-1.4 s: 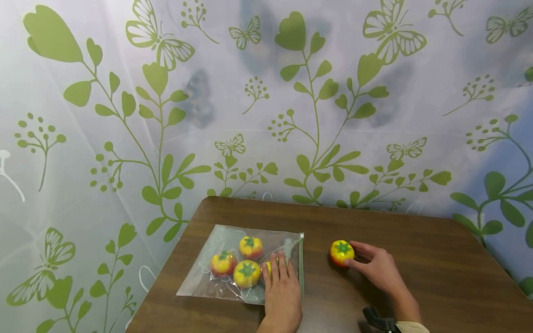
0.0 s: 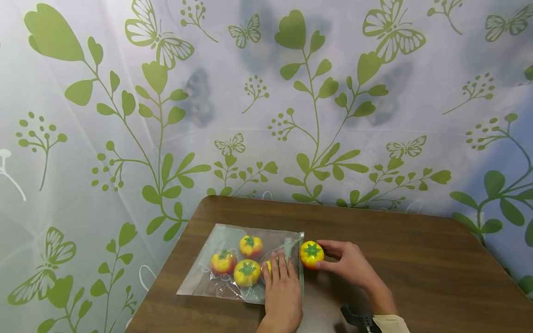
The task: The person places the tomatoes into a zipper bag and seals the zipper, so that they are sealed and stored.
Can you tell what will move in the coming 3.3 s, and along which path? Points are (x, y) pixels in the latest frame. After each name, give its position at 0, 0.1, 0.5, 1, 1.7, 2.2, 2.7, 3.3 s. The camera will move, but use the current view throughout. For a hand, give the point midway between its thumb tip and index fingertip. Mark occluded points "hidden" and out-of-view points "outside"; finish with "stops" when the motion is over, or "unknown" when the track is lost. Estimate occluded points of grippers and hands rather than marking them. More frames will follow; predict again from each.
yellow-red tomato: (311, 254) (308, 254) (300, 256) (296, 254) (292, 254) (282, 251) (272, 253) (271, 252)
left hand: (296, 281) (296, 281) (297, 281) (297, 282) (298, 281) (299, 280) (298, 277) (312, 272)
right hand: (319, 254) (316, 254) (305, 255) (301, 254) (301, 256) (294, 255) (290, 258) (309, 258)

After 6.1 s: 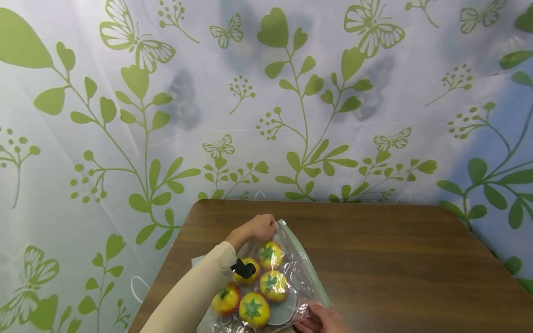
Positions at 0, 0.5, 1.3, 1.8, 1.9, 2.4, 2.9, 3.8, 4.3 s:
yellow-red tomato: (271, 255) (287, 251) (296, 255) (299, 256) (298, 257) (298, 258) (290, 252) (293, 253) (298, 254)
clear zipper bag of tomatoes: (260, 287) (284, 282) (289, 282) (289, 283) (289, 283) (288, 283) (284, 280) (291, 281) (297, 282)
left hand: (277, 231) (285, 223) (294, 218) (297, 219) (297, 220) (294, 219) (285, 215) (285, 217) (285, 219)

